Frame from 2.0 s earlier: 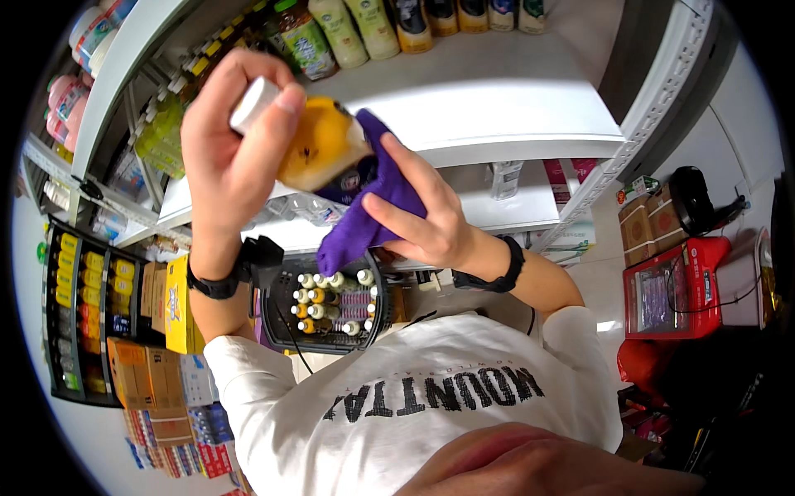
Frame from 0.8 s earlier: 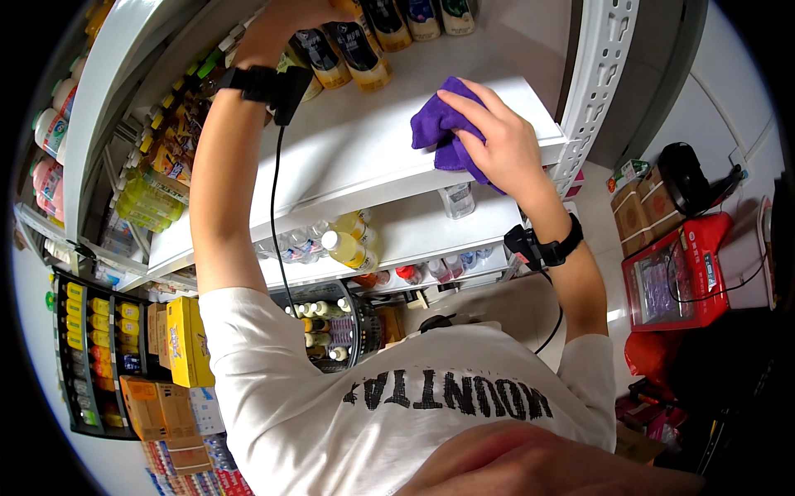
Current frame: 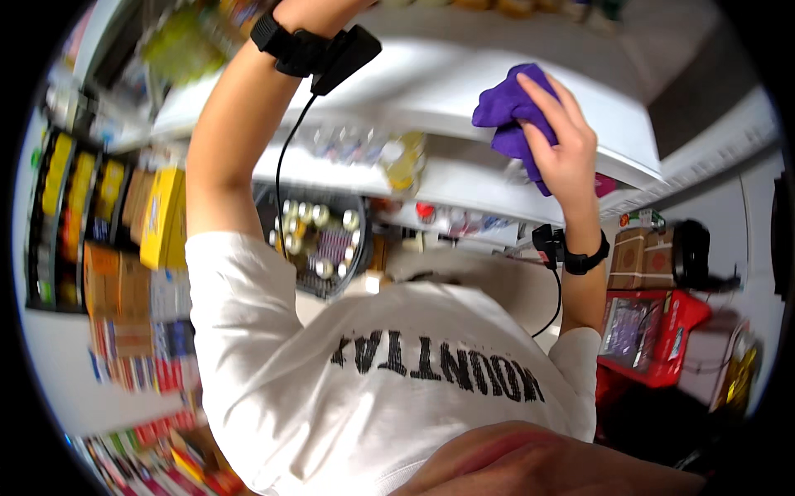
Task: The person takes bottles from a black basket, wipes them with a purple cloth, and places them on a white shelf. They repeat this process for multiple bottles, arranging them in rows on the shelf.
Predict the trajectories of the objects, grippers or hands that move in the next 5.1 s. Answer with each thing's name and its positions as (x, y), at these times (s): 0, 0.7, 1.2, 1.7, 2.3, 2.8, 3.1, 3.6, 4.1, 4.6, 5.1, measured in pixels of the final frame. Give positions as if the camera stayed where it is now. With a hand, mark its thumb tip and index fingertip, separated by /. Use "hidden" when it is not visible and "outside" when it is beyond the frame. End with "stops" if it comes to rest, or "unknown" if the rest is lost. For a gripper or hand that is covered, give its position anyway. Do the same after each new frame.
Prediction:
purple cloth: (513, 114) (307, 214) (325, 215) (313, 217) (269, 192) (425, 104) (557, 98) (560, 110) (554, 104) stops
orange bottle with dark label: (298, 231) (298, 231) (303, 232) (286, 227) (195, 173) outside (489, 5) (522, 4) (552, 11) (554, 2) outside
left hand: outside (280, 213)/(278, 209) (304, 230)/(303, 229) (288, 228)/(285, 218) (199, 150)/(198, 140) outside outside outside outside outside outside
right hand: (531, 122)/(522, 82) (330, 217)/(294, 205) (341, 224)/(317, 208) (332, 224)/(304, 210) (262, 203)/(256, 131) (398, 136)/(379, 115) (570, 114)/(564, 73) (574, 118)/(575, 79) (568, 117)/(569, 78) (565, 116)/(566, 79) (561, 114)/(565, 82)

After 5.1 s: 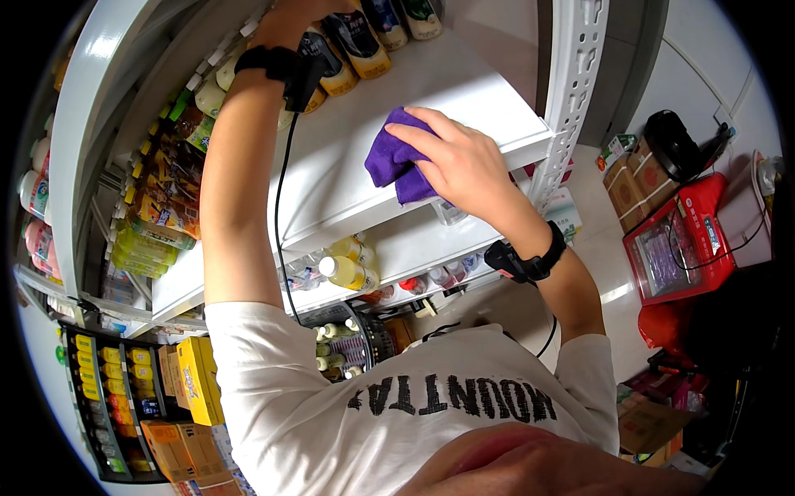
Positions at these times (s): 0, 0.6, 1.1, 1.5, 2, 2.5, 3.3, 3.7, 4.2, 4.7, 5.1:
purple cloth: (397, 155) (327, 214) (278, 346) (306, 342) (316, 334) (330, 336) (189, 368) (215, 296) (287, 206) (316, 182) (316, 182)
orange bottle with dark label: (356, 40) hidden hidden hidden hidden hidden hidden (295, 88) stops
cream bottle with dark green label: (367, 335) (367, 335) (367, 335) (367, 335) (367, 335) (370, 334) (295, 313) (173, 260) (244, 170) (259, 167) (263, 162)
left hand: (345, 7)/outside (276, 118)/(258, 88) (263, 330)/(259, 325) (318, 352)/(320, 351) (370, 349)/(372, 339) (385, 338)/(384, 327) (176, 315)/(173, 309) (126, 241)/(130, 232) (192, 121)/(200, 117) (216, 99)/(216, 111) (257, 200)/(252, 208)
right hand: (418, 158)/(395, 132) (369, 201)/(329, 185) (307, 324)/(275, 336) (329, 334)/(298, 335) (331, 333)/(306, 328) (341, 338)/(316, 332) (217, 347)/(185, 326) (255, 264)/(221, 254) (323, 177)/(286, 141) (239, 100)/(243, 74) (198, 125)/(226, 76)

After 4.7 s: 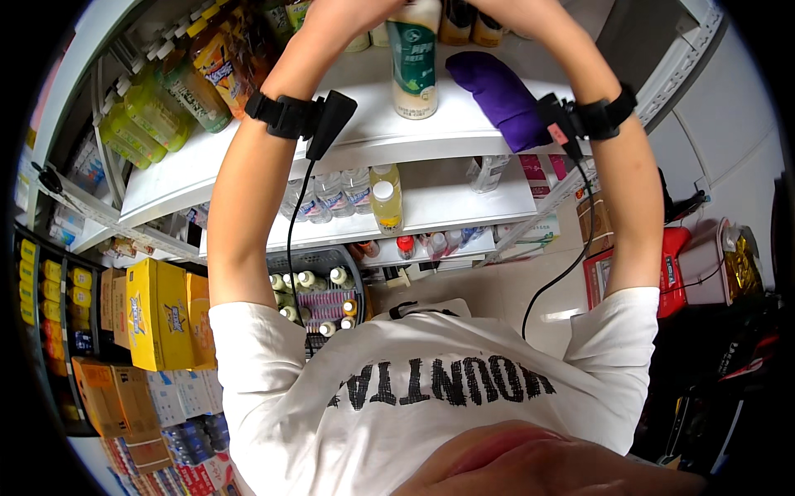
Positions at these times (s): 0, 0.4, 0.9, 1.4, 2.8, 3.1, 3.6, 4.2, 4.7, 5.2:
purple cloth: (501, 97) (501, 97) (501, 97) (501, 97) (489, 97) (407, 142) (294, 272) (327, 267) (318, 267) (286, 248)
cream bottle with dark green label: (414, 56) (425, 54) (505, 17) (566, 31) hidden hidden hidden hidden hidden hidden
pale green drink bottle: (291, 305) (291, 305) (291, 305) (291, 305) (291, 305) (291, 305) (291, 305) (296, 308) (290, 300) (221, 274)
left hand: outside (368, 88)/(345, 98) (368, 101)/(349, 110) (363, 104)/(344, 113) (365, 102)/(346, 108) (331, 118)/(321, 118) (276, 266)/(273, 261) (300, 303)/(299, 303) (287, 304)/(286, 302) (189, 243)/(182, 236)
right hand: outside outside outside outside (510, 91)/(518, 64) (478, 107)/(474, 79) (347, 261)/(329, 247) (367, 271)/(358, 257) (353, 268)/(343, 253) (308, 249)/(296, 219)

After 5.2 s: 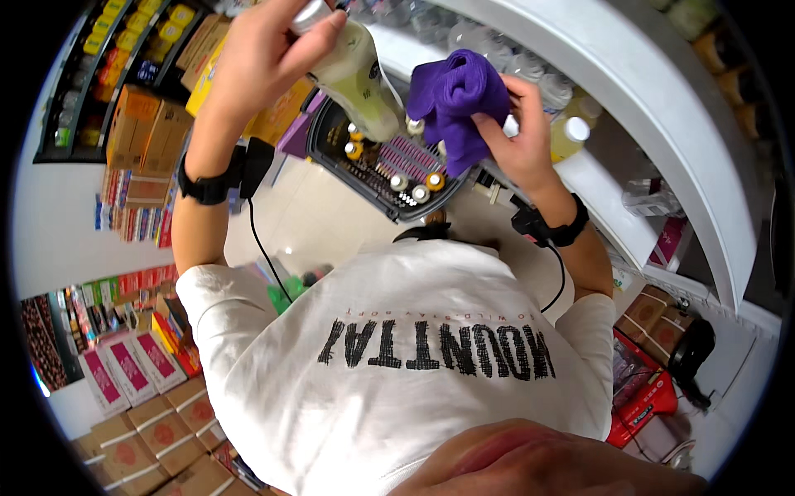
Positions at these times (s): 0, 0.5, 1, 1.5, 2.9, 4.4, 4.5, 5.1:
purple cloth: (457, 102) (695, 174) (721, 200) (733, 190) (632, 156) (496, 179) (496, 178) (514, 43)
pale green drink bottle: (354, 77) (759, 127) (759, 120) (712, 39) hidden hidden hidden hidden
cream bottle with blue label: (399, 182) (399, 182) (399, 182) (399, 182) (399, 182) (404, 184) (403, 182) (417, 7)
right hand: (468, 118)/(482, 80) (642, 160)/(718, 183) (710, 211)/(719, 186) (734, 208)/(745, 178) (659, 170)/(655, 131) (517, 189)/(500, 159) (517, 187)/(500, 157) (520, 58)/(523, 3)

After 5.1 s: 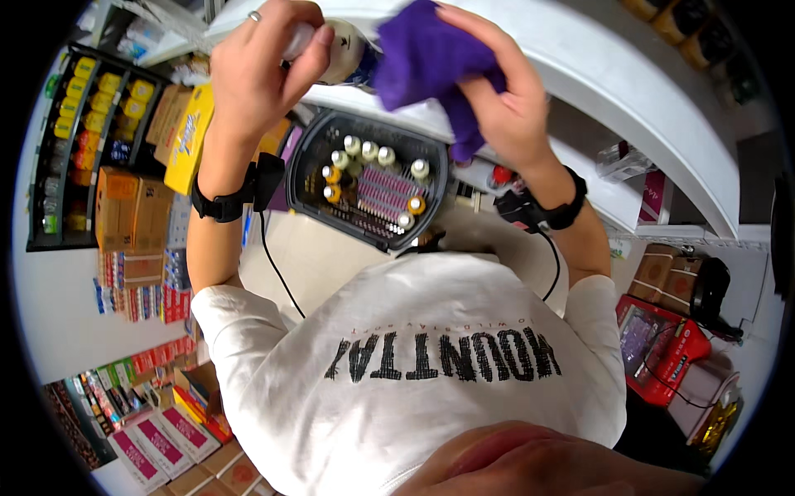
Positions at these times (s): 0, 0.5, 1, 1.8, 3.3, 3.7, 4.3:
purple cloth: (432, 64) (594, 117) (672, 104) (689, 119) (689, 119) (663, 89) (463, 167)
cream bottle with blue label: (342, 56) hidden (695, 46) (681, 20) (739, 77) (747, 86) (747, 86)
right hand: (449, 72)/(434, 22) (583, 126)/(585, 90) (669, 77)/(670, 51) unknown

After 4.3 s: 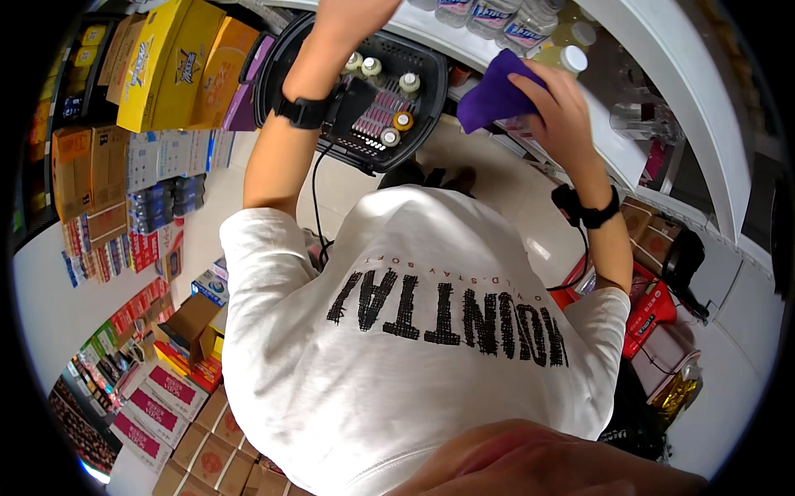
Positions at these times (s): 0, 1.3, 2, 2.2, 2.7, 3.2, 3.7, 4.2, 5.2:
purple cloth: (499, 93) (453, 111) (713, 85) (716, 149) hidden hidden (729, 97) (723, 96) (694, 88)
pale green drink bottle: (371, 67) (373, 74) outside hidden hidden hidden hidden hidden hidden
left hand: outside (374, 77)/(371, 69) unknown
right hand: (531, 102)/(513, 75) (472, 124)/(467, 100) (573, 35)/(687, 2) (643, 100)/(677, 99) unknown

